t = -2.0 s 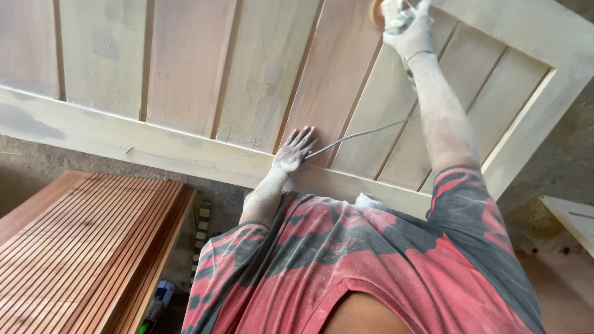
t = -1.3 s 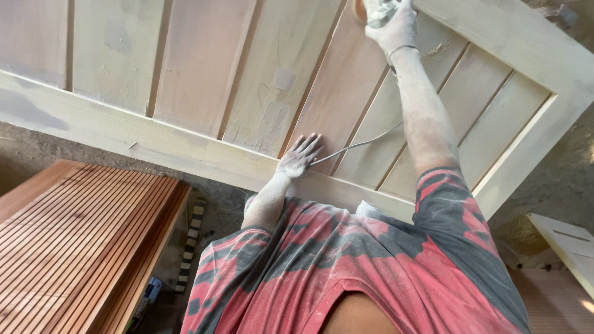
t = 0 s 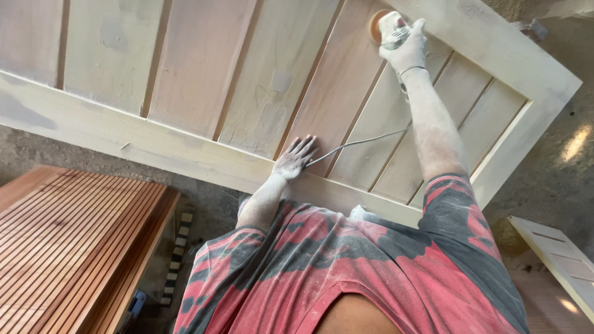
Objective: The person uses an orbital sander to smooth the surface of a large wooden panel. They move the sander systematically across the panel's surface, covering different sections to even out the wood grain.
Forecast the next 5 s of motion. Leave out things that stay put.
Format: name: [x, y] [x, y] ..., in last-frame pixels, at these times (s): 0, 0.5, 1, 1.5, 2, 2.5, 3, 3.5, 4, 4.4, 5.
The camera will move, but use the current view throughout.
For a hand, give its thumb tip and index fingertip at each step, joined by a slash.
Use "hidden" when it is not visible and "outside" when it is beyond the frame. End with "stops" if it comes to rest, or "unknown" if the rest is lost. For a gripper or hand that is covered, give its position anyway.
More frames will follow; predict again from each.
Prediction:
corded sander with orange disc: [392, 31] [343, 50] [382, 32] [351, 1] [382, 25] [366, 27] [363, 84] [360, 108] [348, 123] [347, 120] [341, 114]
left hand: [310, 163]/[316, 148] [308, 163]/[314, 148] [307, 163]/[315, 147] [307, 162]/[314, 147] [307, 159]/[313, 146] [307, 159]/[314, 146] [309, 162]/[316, 141] [316, 158]/[318, 142] [310, 181]/[304, 185] [313, 175]/[308, 183] [309, 186]/[303, 192]
right hand: [379, 51]/[407, 26] [343, 68]/[360, 41] [367, 48]/[395, 29] [340, 25]/outside [367, 45]/[412, 17] [352, 42]/[384, 18] [356, 97]/[377, 80] [354, 121]/[380, 101] [346, 136]/[359, 120] [344, 131]/[357, 111] [342, 125]/[356, 103]

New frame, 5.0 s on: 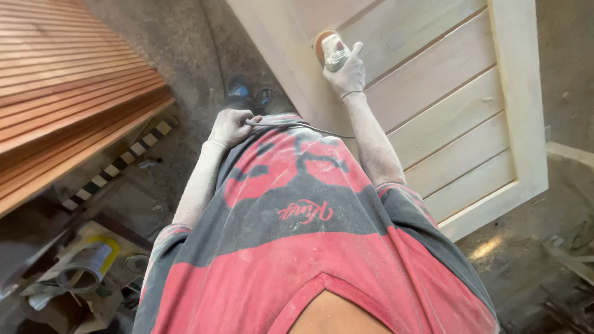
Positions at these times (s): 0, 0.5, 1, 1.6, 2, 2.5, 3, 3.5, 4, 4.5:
corded sander with orange disc: [333, 52] [341, 95] [316, 74] [319, 84] [330, 100] [309, 76] [299, 57] [343, 23] [345, 15] [377, 3]
left hand: [260, 116]/[251, 121] [261, 125]/[259, 121] [254, 116]/[253, 114] [252, 118]/[250, 115] [252, 118]/[252, 115] [250, 117]/[249, 113] [249, 114]/[248, 110] [243, 107]/[248, 104] [245, 118]/[251, 110] [246, 96]/[255, 89]
right hand: [328, 66]/[356, 46] [334, 108]/[359, 87] [311, 90]/[341, 64] [315, 102]/[340, 71] [322, 112]/[348, 90] [306, 92]/[334, 64] [298, 73]/[326, 39] [330, 40]/[370, 13] [339, 34]/[373, 1] [358, 8]/outside

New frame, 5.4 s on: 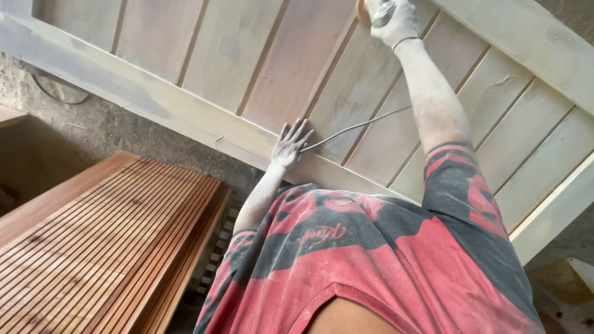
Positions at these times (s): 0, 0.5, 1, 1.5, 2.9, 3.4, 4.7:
corded sander with orange disc: [377, 11] [346, 64] outside [420, 21] outside [393, 16] [412, 56]
left hand: [305, 144]/[312, 130] [302, 145]/[308, 129] [301, 144]/[306, 127] [298, 145]/[305, 126] [293, 142]/[301, 123] [294, 145]/[303, 126] [299, 151]/[308, 125]
right hand: [373, 28]/[393, 4] [350, 78]/[367, 46] [376, 16]/outside [403, 33]/[452, 13] [371, 16]/outside [382, 23]/outside [402, 72]/[439, 49]

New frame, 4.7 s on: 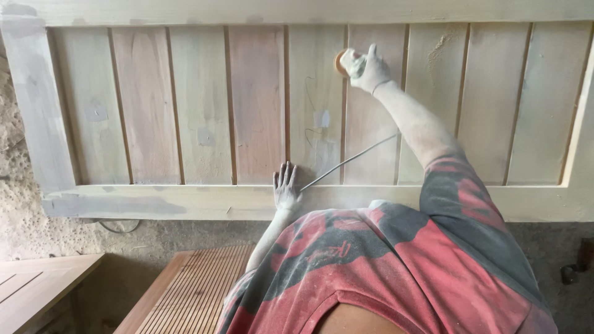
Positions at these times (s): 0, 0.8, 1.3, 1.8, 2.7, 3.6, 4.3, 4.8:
corded sander with orange disc: [353, 64] [332, 117] [332, 124] [339, 108] [338, 129] [334, 142] [337, 110] [320, 121]
left hand: [299, 189]/[294, 165] [298, 189]/[292, 163] [302, 190]/[294, 165] [302, 189]/[293, 170] [329, 208]/[331, 203] [327, 208]/[324, 208] [324, 212]/[323, 208] [322, 214]/[324, 206]
right hand: [352, 81]/[373, 46] [337, 129]/[346, 100] [341, 137]/[340, 105] [336, 123]/[357, 93] [346, 140]/[347, 107] [340, 153]/[343, 124] [340, 125]/[349, 93] [321, 132]/[334, 98]

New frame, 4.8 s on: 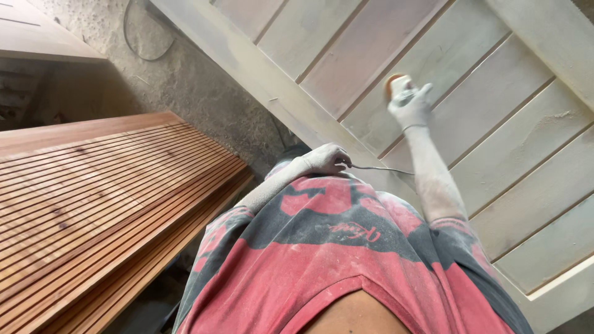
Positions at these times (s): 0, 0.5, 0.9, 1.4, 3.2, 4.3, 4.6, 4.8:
corded sander with orange disc: [401, 91] [396, 85] [431, 76] [387, 116] [465, 59] [495, 56] [428, 104] [401, 133]
left hand: [343, 167]/[349, 163] [343, 167]/[351, 161] [339, 161]/[351, 163] [339, 159]/[349, 163] [355, 156]/[366, 142] [354, 156]/[366, 142] [353, 154]/[363, 134] [351, 156]/[361, 136]
right hand: [393, 102]/[432, 81] [394, 99]/[426, 70] [419, 90]/[448, 75] [385, 130]/[411, 100] [447, 65]/[474, 48] [485, 59]/[520, 45] [438, 102]/[441, 102] [398, 149]/[422, 125]

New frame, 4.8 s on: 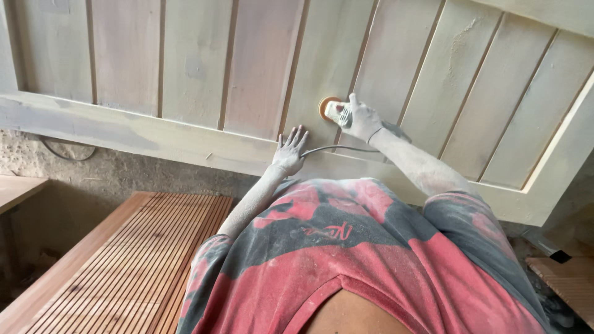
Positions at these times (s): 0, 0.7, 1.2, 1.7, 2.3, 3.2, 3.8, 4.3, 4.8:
corded sander with orange disc: [338, 112] [371, 72] [362, 103] [334, 78] [324, 101] [276, 119] [314, 142] [279, 130] [264, 109]
left hand: [306, 154]/[305, 131] [307, 161]/[308, 159] [338, 175]/[334, 175] [328, 177]/[323, 175] [301, 167]/[297, 168] [264, 179]/[265, 178] [270, 183]/[271, 176] [243, 149]/[235, 137] [243, 146]/[231, 130]
right hand: [343, 128]/[352, 97] [368, 89]/[387, 65] [362, 115]/[372, 84] [335, 92]/[344, 65] [330, 117]/[334, 88] [285, 127]/[284, 96] [318, 151]/[321, 124] [285, 140]/[288, 114] [272, 122]/[272, 91]

